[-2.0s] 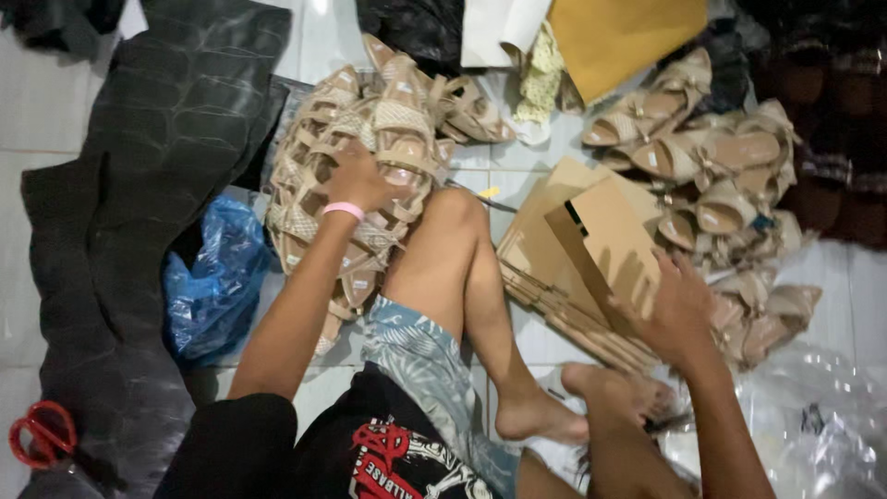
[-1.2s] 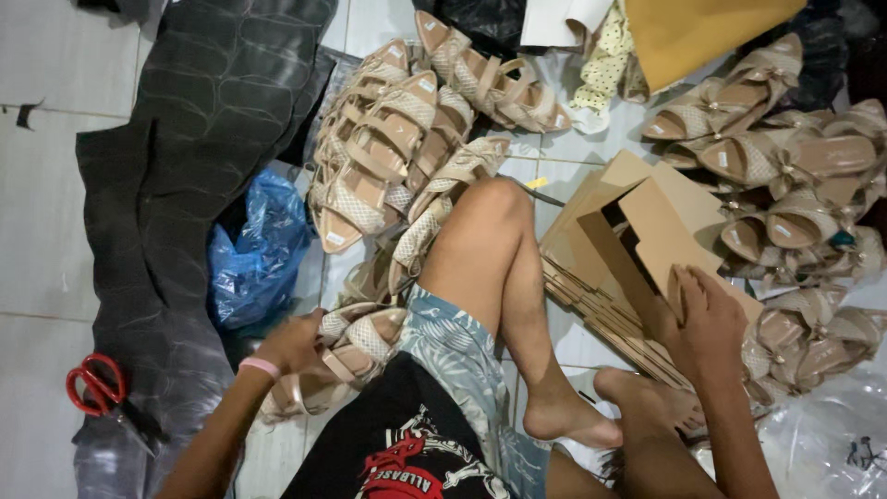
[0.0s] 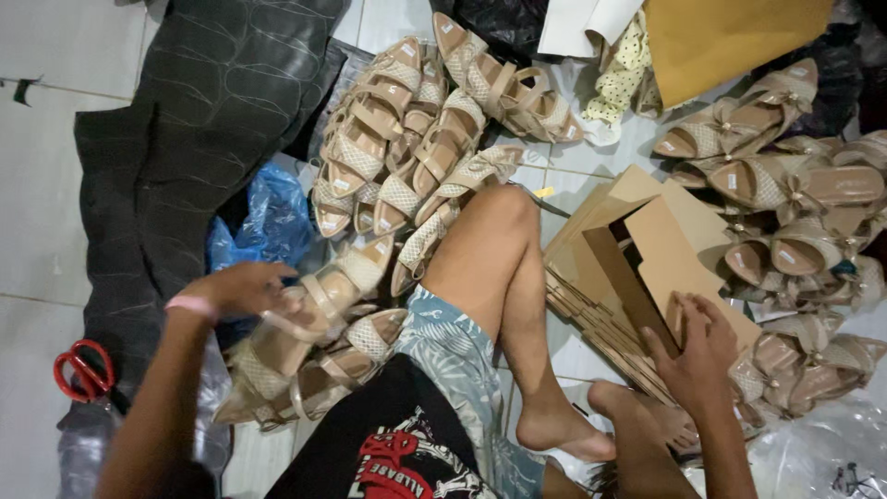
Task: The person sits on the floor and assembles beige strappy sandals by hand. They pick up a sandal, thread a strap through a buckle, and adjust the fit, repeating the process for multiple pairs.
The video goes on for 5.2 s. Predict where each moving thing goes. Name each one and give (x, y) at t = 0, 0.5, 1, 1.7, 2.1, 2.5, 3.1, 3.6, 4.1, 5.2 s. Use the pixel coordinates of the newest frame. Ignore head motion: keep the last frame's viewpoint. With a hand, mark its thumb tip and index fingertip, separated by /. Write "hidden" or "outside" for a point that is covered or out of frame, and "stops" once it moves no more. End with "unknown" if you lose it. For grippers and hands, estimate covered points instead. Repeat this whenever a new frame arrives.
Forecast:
brown cardboard shoe box: (663, 274) (663, 275) (665, 275) (668, 294) (685, 278) (683, 277) (690, 282) stops
beige strappy sandal with lace: (358, 146) (360, 126) (298, 182) (354, 167) (354, 167) (354, 167) (393, 92) (664, 287) (654, 294) (640, 303)
beige strappy sandal: (381, 97) (382, 94) (332, 144) (369, 127) (369, 127) (369, 127) (351, 115) (701, 361) (669, 369) (646, 377)
nested pair of beige sandals: (308, 316) (324, 266) stops
left hand: (301, 301)/(302, 260) (399, 141)/(336, 90) (291, 250)/(257, 197) (623, 266)/(633, 200) (641, 254)/(652, 219) (469, 136)/(445, 115) (362, 122)/(365, 79) (717, 342)/(754, 330) (684, 337)/(675, 293) (664, 359)/(656, 286)
right hand: (650, 332)/(680, 296) (669, 341)/(696, 311) (682, 339)/(697, 309) (775, 355)/(780, 346) (774, 315)/(823, 303) (700, 333)/(728, 317) (709, 349)/(726, 336) (727, 439)/(759, 401) (718, 440)/(734, 420) (673, 434)/(690, 407)

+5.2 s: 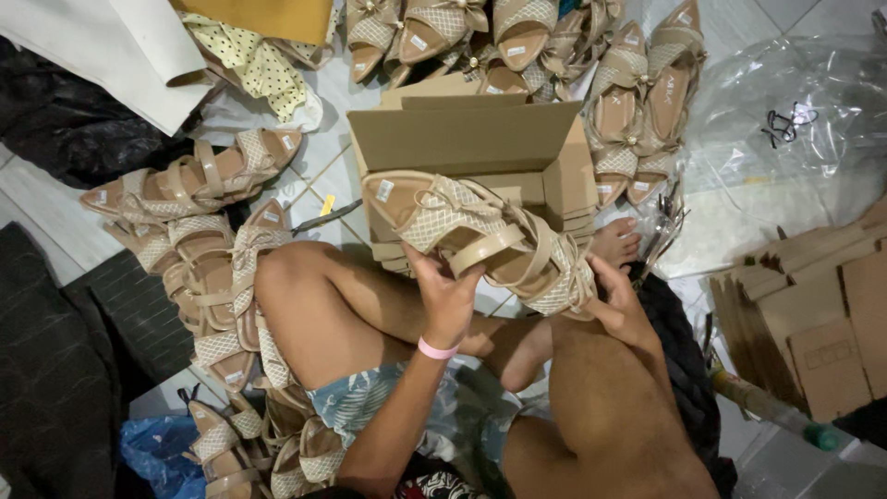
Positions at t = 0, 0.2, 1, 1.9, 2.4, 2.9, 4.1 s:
brown cardboard shoe box: (464, 155) (464, 155) (464, 155) (464, 155) (671, 114) (703, 133) (703, 133)
beige strappy sandal with lace: (450, 225) (446, 232) (448, 260) (482, 286) (467, 269) (516, 220) (519, 229)
beige strappy sandal: (534, 256) (533, 262) (573, 251) (656, 215) (656, 230) stops
left hand: (483, 266)/(417, 221) (480, 267)/(418, 226) (417, 264)/(401, 242) (435, 299)/(428, 272) (432, 270)/(424, 251) (509, 220)/(484, 194) (510, 231)/(509, 218)
right hand: (574, 293)/(571, 252) (573, 291)/(569, 251) (593, 284)/(594, 250) (530, 266)/(538, 227) (671, 220)/(693, 202) (550, 219)/(551, 209) (547, 220)/(550, 210)

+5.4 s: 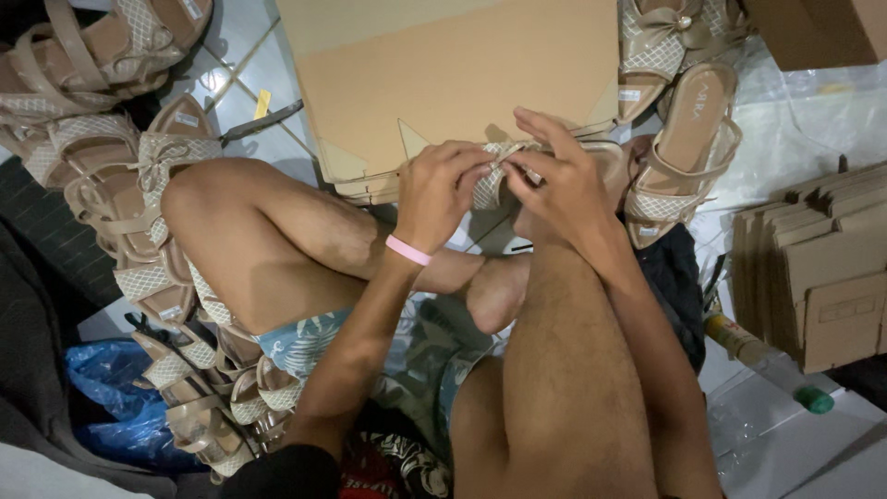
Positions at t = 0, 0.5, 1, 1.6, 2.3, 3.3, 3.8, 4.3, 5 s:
beige strappy sandal with lace: (510, 169) (562, 119) (567, 123) (569, 122) (570, 121) (568, 121) (565, 116) (561, 115) (568, 120)
left hand: (484, 167)/(491, 152) (517, 158)/(515, 147) (523, 156)/(532, 144) (534, 156)/(552, 140) (532, 154)/(549, 134) (531, 146)/(556, 125) (534, 153)/(538, 137) (527, 148)/(544, 132) (540, 132)/(554, 112)
right hand: (510, 169)/(511, 153) (535, 164)/(534, 144) (540, 161)/(541, 147) (553, 151)/(553, 137) (558, 150)/(558, 137) (545, 161)/(548, 149) (542, 165)/(547, 147) (537, 161)/(539, 139) (551, 158)/(541, 141)

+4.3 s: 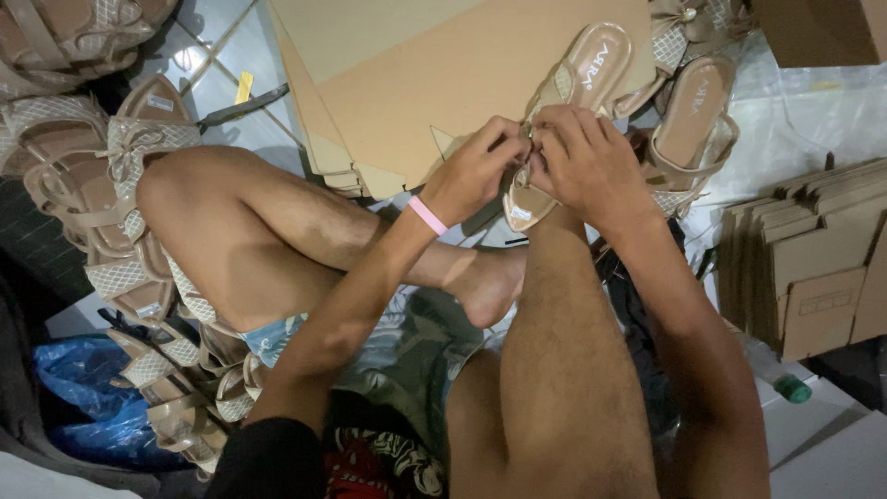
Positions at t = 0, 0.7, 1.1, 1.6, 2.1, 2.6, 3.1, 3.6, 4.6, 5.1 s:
beige strappy sandal with lace: (568, 111) (575, 116) (576, 114) (583, 127) (588, 128) (598, 126) (594, 137) (598, 137) (551, 158) (451, 163)
left hand: (533, 146)/(552, 130) (548, 130)/(564, 109) (556, 141)/(554, 116) (580, 149)/(590, 120) (579, 138)/(590, 125) (560, 136)/(590, 120) (602, 142)/(610, 123) (603, 138)/(615, 119) (499, 84)/(511, 93) outside
right hand: (539, 157)/(543, 135) (554, 154)/(544, 136) (558, 152)/(554, 137) (560, 155)/(569, 136) (559, 150)/(573, 133) (578, 151)/(574, 141) (580, 141)/(588, 131) (590, 147)/(594, 134) (593, 173)/(608, 154) (515, 168)/(518, 150)

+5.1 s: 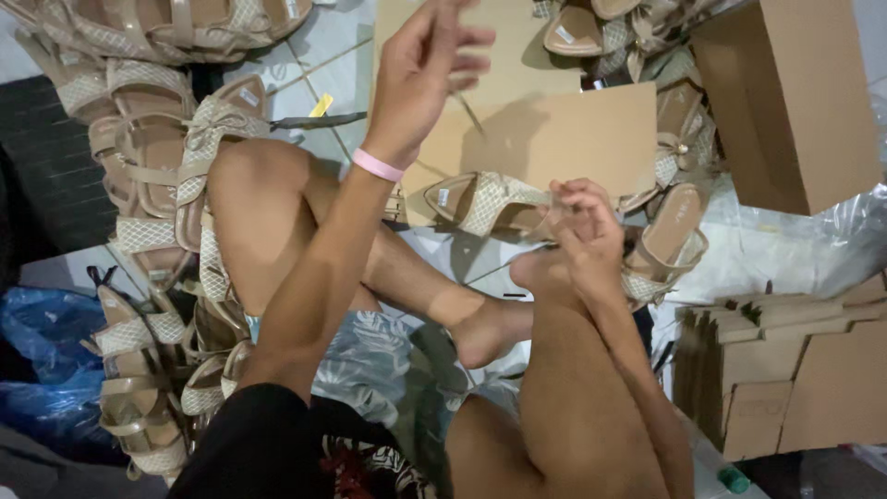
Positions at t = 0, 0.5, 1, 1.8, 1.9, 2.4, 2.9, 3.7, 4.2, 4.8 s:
beige strappy sandal with lace: (499, 205) (509, 174) (512, 212) (547, 192) (541, 195) (547, 209) (560, 197) (560, 192) (572, 214) (575, 203)
left hand: (460, 21)/(469, 6) (520, 182)/(510, 131) (527, 190)/(550, 158) (553, 167)/(572, 138) (551, 167)/(571, 139) (550, 195)/(560, 160) (554, 206)/(567, 180) (570, 217)/(583, 210) (573, 202)/(583, 204) (584, 199)/(586, 202)
right hand: (549, 221)/(558, 207) (546, 215)/(553, 193) (588, 186)/(599, 167) (650, 99)/(624, 105) (662, 112)/(636, 122) (656, 149)/(644, 135) (704, 218)/(696, 205) (671, 306)/(671, 288) (645, 340)/(630, 346) (637, 292)/(643, 296)

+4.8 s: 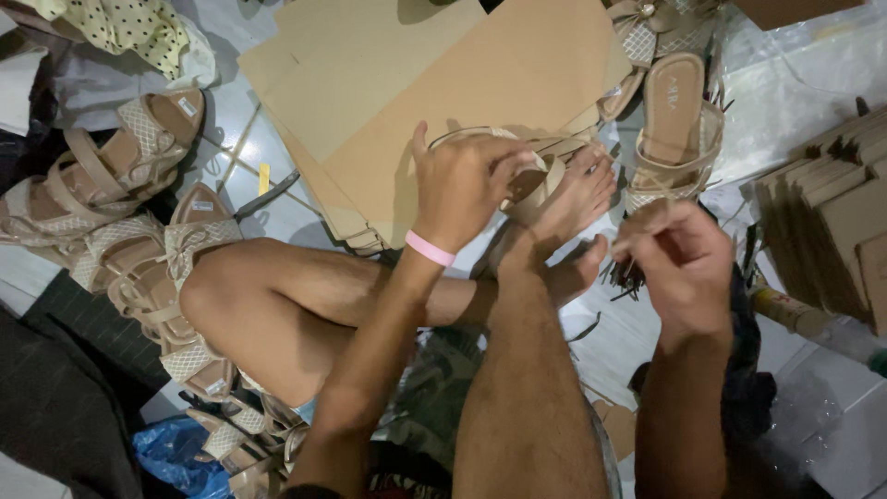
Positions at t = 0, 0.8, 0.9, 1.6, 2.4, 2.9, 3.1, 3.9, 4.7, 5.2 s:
beige strappy sandal with lace: (516, 166) (521, 166) (519, 166) (511, 175) (519, 178) (509, 162) (497, 169) (462, 209) (459, 209) (451, 206)
left hand: (522, 158)/(528, 159) (517, 132)/(513, 132) (513, 129)/(513, 129) (508, 137)/(506, 138) (508, 143)/(497, 143) (509, 164)/(493, 130) (500, 192)/(473, 153) (447, 208)/(446, 203) (436, 202)/(431, 205) (449, 214)/(425, 192)
right hand: (635, 234)/(646, 232) (521, 202)/(511, 187) (520, 204)/(509, 188) (519, 161)/(547, 135) (619, 273)/(624, 272) (535, 178)/(536, 150) (523, 180)/(524, 155) (489, 243)/(469, 221) (485, 237)/(480, 225) (473, 225)/(473, 205)

